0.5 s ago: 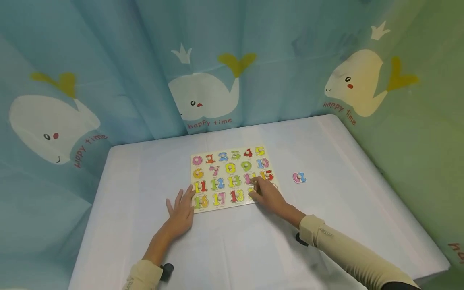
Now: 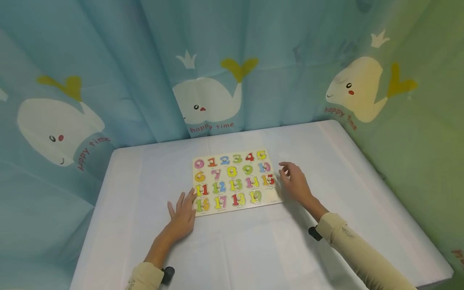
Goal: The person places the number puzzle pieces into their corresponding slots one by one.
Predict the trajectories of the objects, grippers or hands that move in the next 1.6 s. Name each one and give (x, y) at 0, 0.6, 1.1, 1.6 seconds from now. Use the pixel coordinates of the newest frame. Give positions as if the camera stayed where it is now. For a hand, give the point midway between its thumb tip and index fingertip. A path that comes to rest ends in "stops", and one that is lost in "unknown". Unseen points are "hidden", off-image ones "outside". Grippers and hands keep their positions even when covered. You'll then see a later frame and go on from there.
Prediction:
blue and pink number 20 puzzle piece: (300, 182) (299, 182) (283, 188) (270, 195)
right hand: (280, 168) (298, 180) (283, 184) (269, 188)

